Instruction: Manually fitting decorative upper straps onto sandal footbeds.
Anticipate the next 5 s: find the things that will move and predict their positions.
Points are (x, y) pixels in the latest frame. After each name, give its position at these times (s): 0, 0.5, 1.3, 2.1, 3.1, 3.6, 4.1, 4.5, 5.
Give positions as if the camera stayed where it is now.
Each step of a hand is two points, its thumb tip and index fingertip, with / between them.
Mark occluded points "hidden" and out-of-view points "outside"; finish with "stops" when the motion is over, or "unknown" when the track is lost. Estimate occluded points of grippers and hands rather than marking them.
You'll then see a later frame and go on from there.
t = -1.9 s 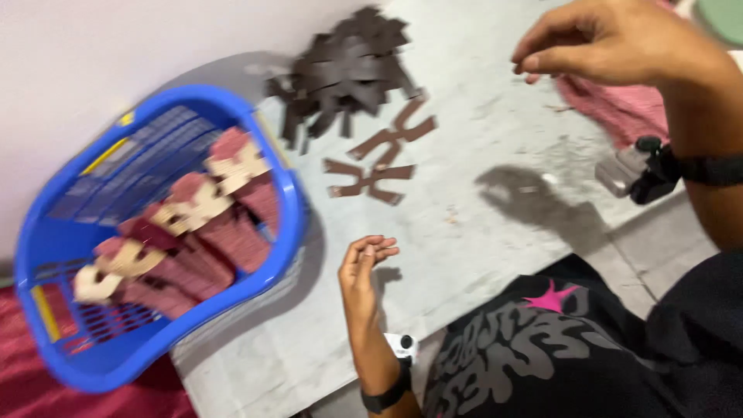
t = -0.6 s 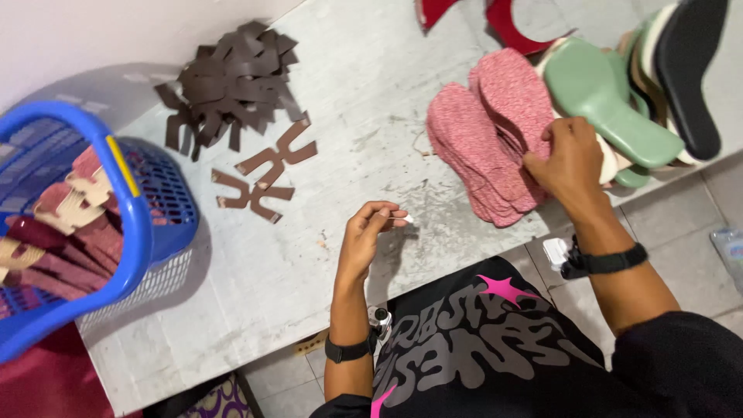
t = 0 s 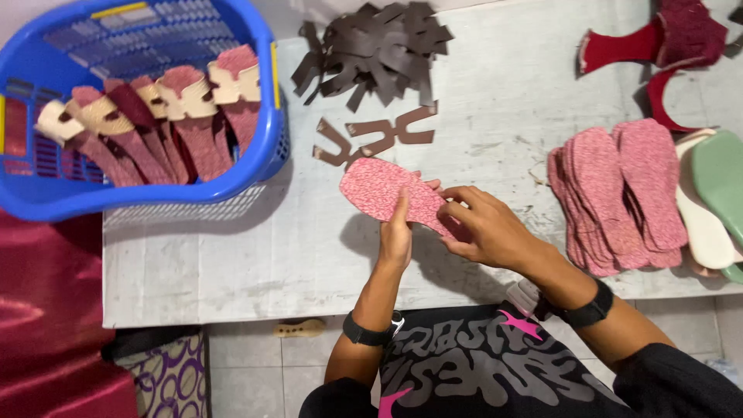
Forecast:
pink patterned footbed: (401, 200) (325, 208) (328, 220) (328, 218) (385, 231) (486, 228) (508, 236) (507, 245) (487, 261)
dark brown H-shaped strap: hidden hidden (398, 43) (414, 33) (465, 129) (532, 203) (556, 216) (571, 234) (612, 182)
left hand: (407, 191)/(423, 175) (298, 203)/(342, 186) (300, 196)/(341, 200) (300, 192)/(340, 195) (389, 217)/(398, 206) (488, 213)/(489, 200) (509, 219)/(509, 205) (510, 224)/(511, 212) (502, 242)/(496, 220)
right hand: (449, 241)/(445, 213) (359, 249)/(359, 220) (392, 45)/(395, 35) (401, 16)/(401, 13) (475, 129)/(460, 132) (535, 204)/(526, 209) (553, 219)/(548, 200) (568, 236)/(562, 228) (611, 199)/(603, 189)

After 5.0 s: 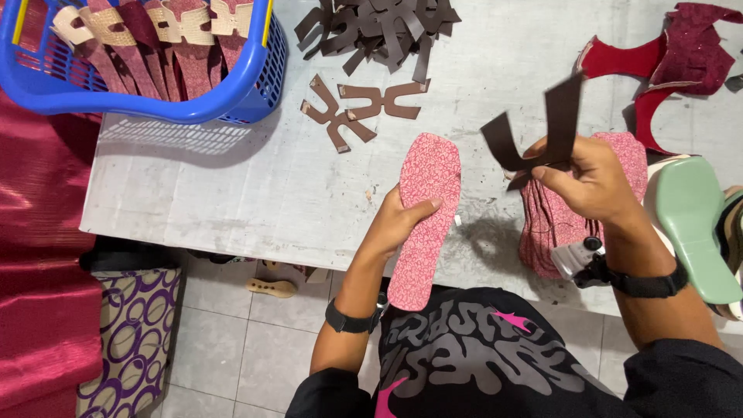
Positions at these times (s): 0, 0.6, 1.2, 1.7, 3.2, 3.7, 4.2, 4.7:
pink patterned footbed: (424, 221) (447, 233) (449, 233) (462, 243) (454, 251) (450, 237) (433, 206) (444, 190)
dark brown H-shaped strap: (541, 157) (477, 186) (476, 195) (485, 205) (456, 232) (450, 223) (453, 199) (477, 201)
left hand: (438, 202)/(441, 186) (461, 220)/(458, 205) (464, 223)/(462, 211) (436, 215)/(409, 174) (449, 227)/(438, 194) (443, 217)/(438, 198) (422, 200)/(415, 190) (434, 205)/(436, 203)
right hand: (539, 173)/(532, 163) (472, 183)/(483, 167) (470, 181)/(474, 177) (483, 195)/(488, 194) (466, 236)/(473, 225) (460, 226)/(466, 213) (464, 186)/(476, 169) (490, 185)/(488, 168)

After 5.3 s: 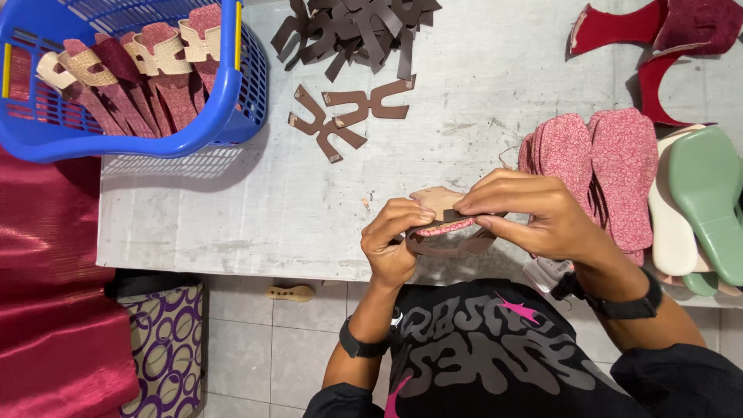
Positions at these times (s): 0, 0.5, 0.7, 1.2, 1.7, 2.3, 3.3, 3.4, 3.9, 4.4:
pink patterned footbed: (442, 216) (460, 219) (461, 225) (476, 241) (478, 241) (494, 248) (499, 256) (501, 256) (502, 235) (505, 235)
dark brown H-shaped strap: (453, 243) (461, 239) (459, 240) (462, 239) (457, 221) (470, 220) (478, 234) (479, 234) (485, 204) (488, 199)
left hand: (433, 223)/(428, 217) (447, 220)/(444, 206) (434, 228)/(447, 209) (452, 219)/(447, 196) (431, 194)/(433, 195) (439, 197)/(442, 196) (449, 215)/(450, 213) (450, 216)/(450, 215) (417, 184)/(455, 189) (449, 239)/(460, 190)
right hand: (479, 224)/(467, 210) (469, 220)/(465, 211) (468, 219)/(462, 205) (459, 216)/(461, 189) (500, 209)/(512, 195) (491, 225)/(495, 196) (494, 232)/(486, 232) (496, 231)/(490, 233) (504, 205)/(493, 206) (510, 200)/(497, 199)

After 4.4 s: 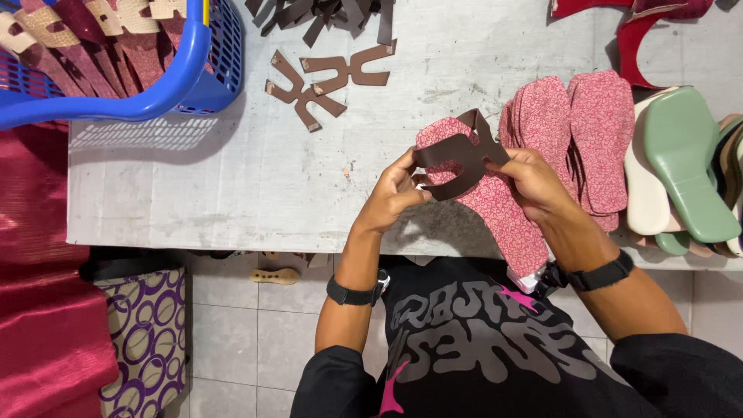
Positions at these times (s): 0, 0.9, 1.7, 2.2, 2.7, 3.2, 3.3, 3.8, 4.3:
pink patterned footbed: (484, 194) (478, 194) (471, 189) (474, 219) (472, 221) (463, 220) (461, 219) (469, 216) (469, 209)
dark brown H-shaped strap: (467, 158) (461, 162) (459, 158) (453, 209) (446, 210) (438, 210) (437, 208) (444, 203) (444, 198)
left hand: (428, 197)/(438, 147) (436, 180)/(423, 171) (388, 168)/(411, 168) (417, 174)/(431, 183) (430, 203)/(438, 200) (424, 198)/(428, 201) (421, 197)/(428, 198) (428, 195)/(436, 196) (425, 186)/(434, 185)
right hand: (489, 161)/(476, 160) (481, 163)/(470, 164) (480, 159)/(472, 160) (470, 193)/(475, 201) (465, 198)/(469, 204) (455, 198)/(462, 206) (452, 197)/(449, 202) (460, 195)/(460, 202) (464, 187)/(465, 192)

